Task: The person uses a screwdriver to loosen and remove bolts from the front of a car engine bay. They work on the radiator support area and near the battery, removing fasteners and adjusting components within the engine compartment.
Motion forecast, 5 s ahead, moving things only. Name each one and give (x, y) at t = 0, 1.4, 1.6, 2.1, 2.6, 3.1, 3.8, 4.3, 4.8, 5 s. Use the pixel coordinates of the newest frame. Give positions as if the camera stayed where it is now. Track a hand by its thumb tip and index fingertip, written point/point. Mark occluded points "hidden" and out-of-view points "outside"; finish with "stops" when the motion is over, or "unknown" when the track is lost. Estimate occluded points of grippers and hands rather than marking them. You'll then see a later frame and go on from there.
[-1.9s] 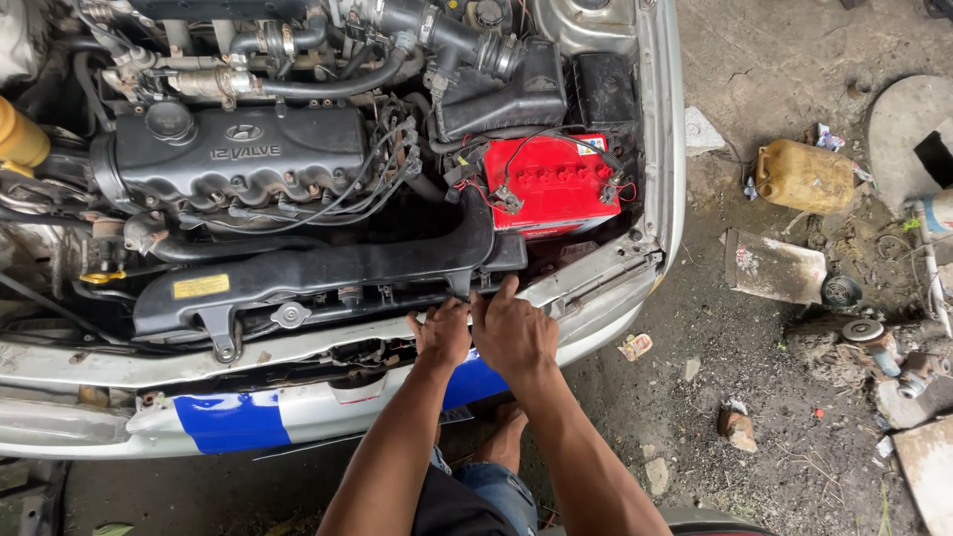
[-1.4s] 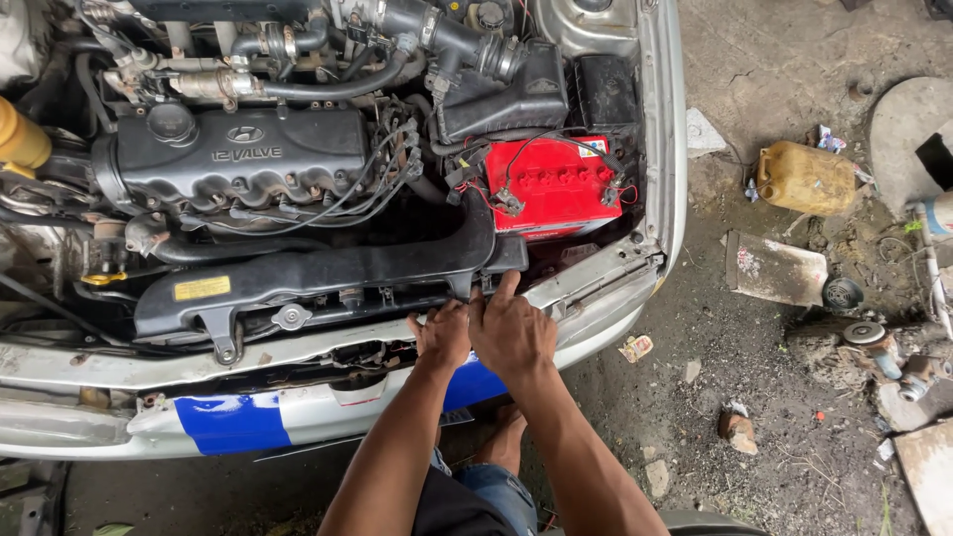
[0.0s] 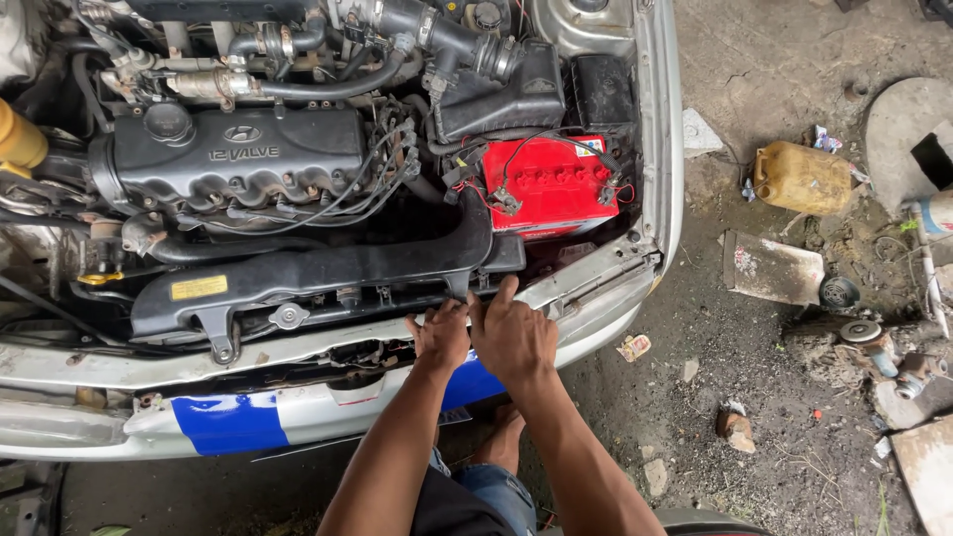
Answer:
green-handled screwdriver: hidden hidden (543, 311) (738, 247) (763, 200) (775, 191) (799, 195) stops
left hand: (462, 322)/(467, 316) (466, 320)/(473, 315) (489, 317)/(487, 314) (653, 263)/(643, 255) (695, 226)/(675, 202) (694, 216)/(688, 192) (667, 225)/(660, 220) (676, 220)/(663, 225) (674, 218)/(659, 220) (686, 218)/(672, 222)
right hand: (471, 297)/(510, 291) (505, 287)/(532, 298) (555, 288)/(575, 310) (756, 238)/(752, 252) (771, 201)/(769, 208) (781, 195)/(783, 197) (807, 192)/(807, 185) (800, 194)/(804, 185) (804, 200)/(804, 190) (804, 191)/(805, 188)

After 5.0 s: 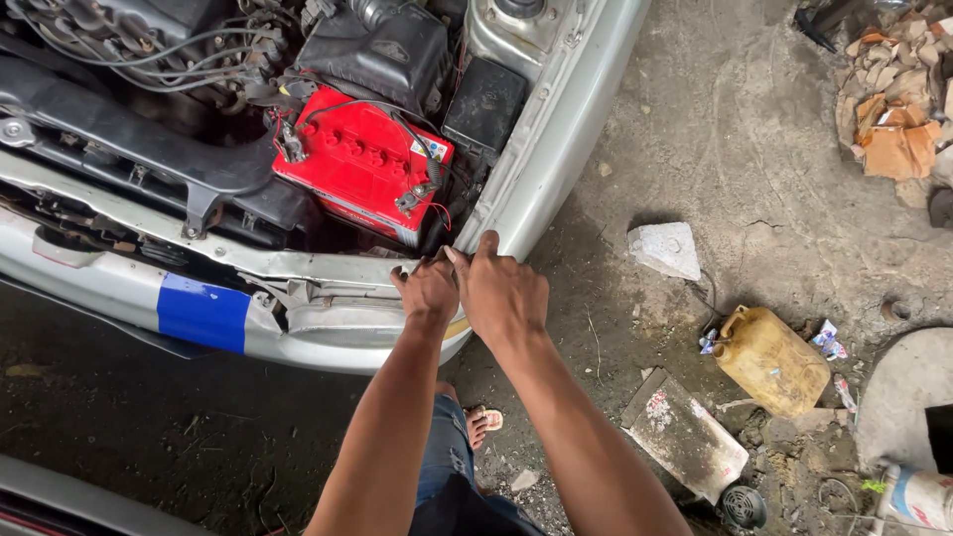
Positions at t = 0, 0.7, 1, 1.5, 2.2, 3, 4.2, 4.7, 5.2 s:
left hand: (449, 265)/(450, 267) (449, 272)/(454, 266) (447, 274)/(453, 269) (446, 275)/(456, 268) (443, 279)/(448, 273) (448, 277)/(447, 274) (434, 278)/(450, 271) stops
right hand: (447, 256)/(481, 265) (454, 252)/(481, 262) (468, 260)/(490, 255) (473, 257)/(490, 257) (449, 261)/(478, 265) (447, 267)/(472, 274) (460, 263)/(478, 258) (468, 267)/(484, 269) (458, 257)/(476, 272)

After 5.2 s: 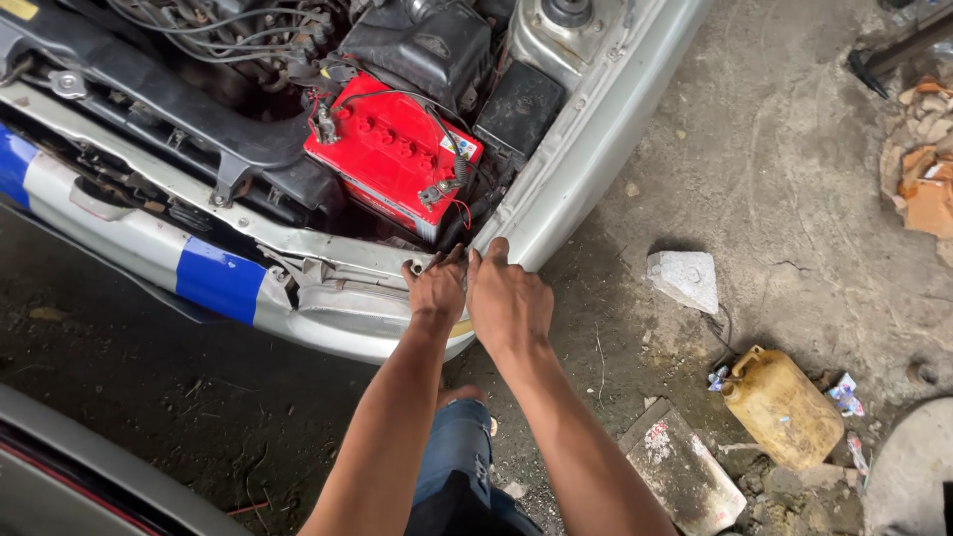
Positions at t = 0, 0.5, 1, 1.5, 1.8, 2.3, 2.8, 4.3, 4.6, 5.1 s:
green-handled screwdriver: (469, 264) (493, 270) (704, 37) outside outside outside hidden hidden hidden hidden
left hand: (450, 279)/(470, 270) (466, 273)/(476, 276) (612, 102)/(604, 100) (640, 78)/(609, 54) (642, 84)/(613, 47) (634, 91)/(620, 66) (620, 102)/(612, 63) (625, 95)/(612, 66) (628, 94)/(614, 63) (629, 93)/(618, 53)
right hand: (474, 252)/(491, 271) (470, 275)/(487, 268) (694, 28)/(685, 40) outside/(690, 5) outside outside outside outside outside outside

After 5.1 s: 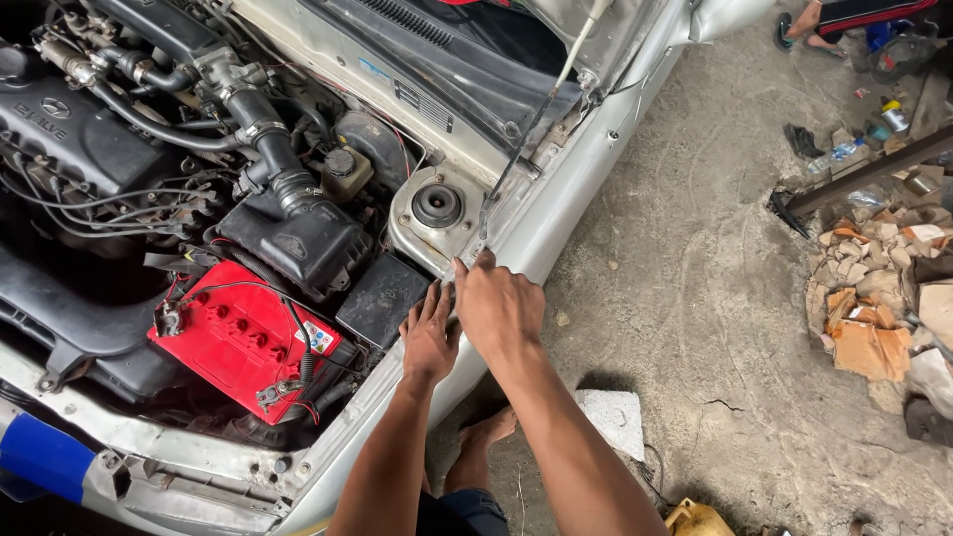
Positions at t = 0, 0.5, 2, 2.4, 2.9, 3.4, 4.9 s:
green-handled screwdriver: hidden (472, 290) hidden hidden hidden (619, 197) (622, 81)
left hand: (457, 324)/(449, 285) (468, 320)/(449, 293) (461, 324)/(436, 281) (457, 328)/(438, 281) (460, 327)/(441, 283) (562, 263)/(562, 257) (587, 135)/(575, 137)
right hand: (454, 273)/(480, 281) (475, 273)/(502, 285) (459, 277)/(476, 271) (430, 266)/(470, 271) (441, 274)/(479, 274) (615, 195)/(618, 205) (630, 72)/(644, 65)

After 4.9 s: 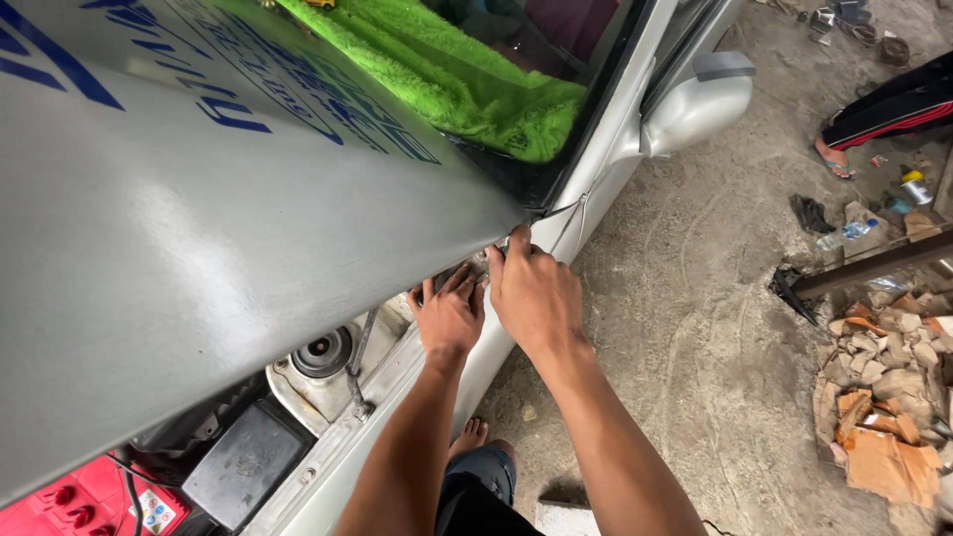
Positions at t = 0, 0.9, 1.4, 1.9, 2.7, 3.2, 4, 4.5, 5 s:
right hand: (489, 258)/(518, 241) (492, 253)/(523, 253) (494, 261)/(521, 248) (490, 260)/(516, 242) (490, 256)/(521, 250) (496, 267)/(518, 256) stops

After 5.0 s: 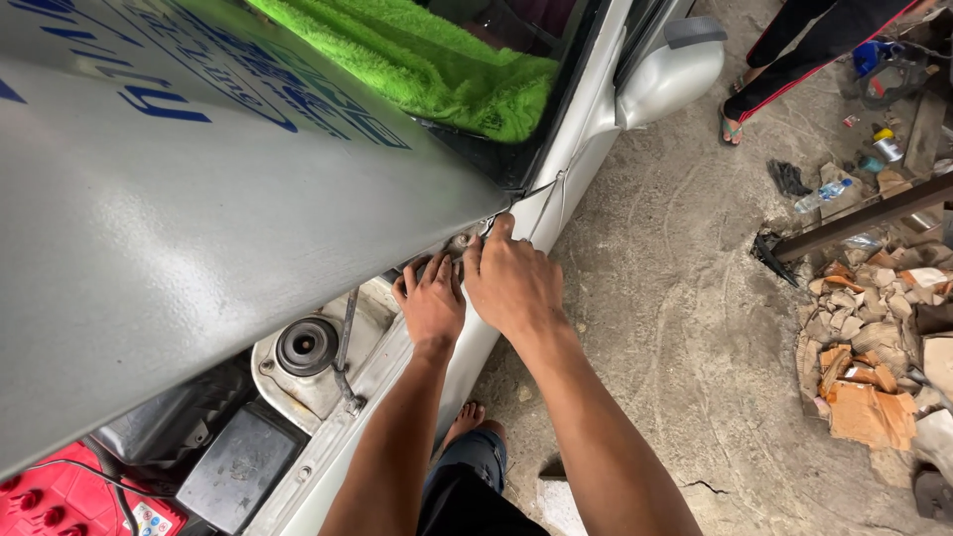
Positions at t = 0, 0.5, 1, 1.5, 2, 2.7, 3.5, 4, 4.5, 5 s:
green-handled screwdriver: hidden hidden (471, 250) (487, 311) (365, 476) outside (29, 527) (55, 478) (61, 472) hidden
left hand: (456, 269)/(450, 262) (454, 267)/(449, 258) (456, 271)/(451, 261) (461, 279)/(457, 266) (418, 444)/(416, 448) outside (153, 485)/(142, 464) (131, 467)/(146, 434) (128, 462)/(142, 443) (121, 460)/(145, 436)
right hand: (468, 245)/(495, 243) (464, 240)/(496, 244) (482, 230)/(513, 251) (472, 319)/(503, 322) (319, 457)/(362, 472) outside (18, 530)/(51, 494) (31, 490)/(75, 456) (21, 495)/(82, 471) (21, 460)/(96, 439)

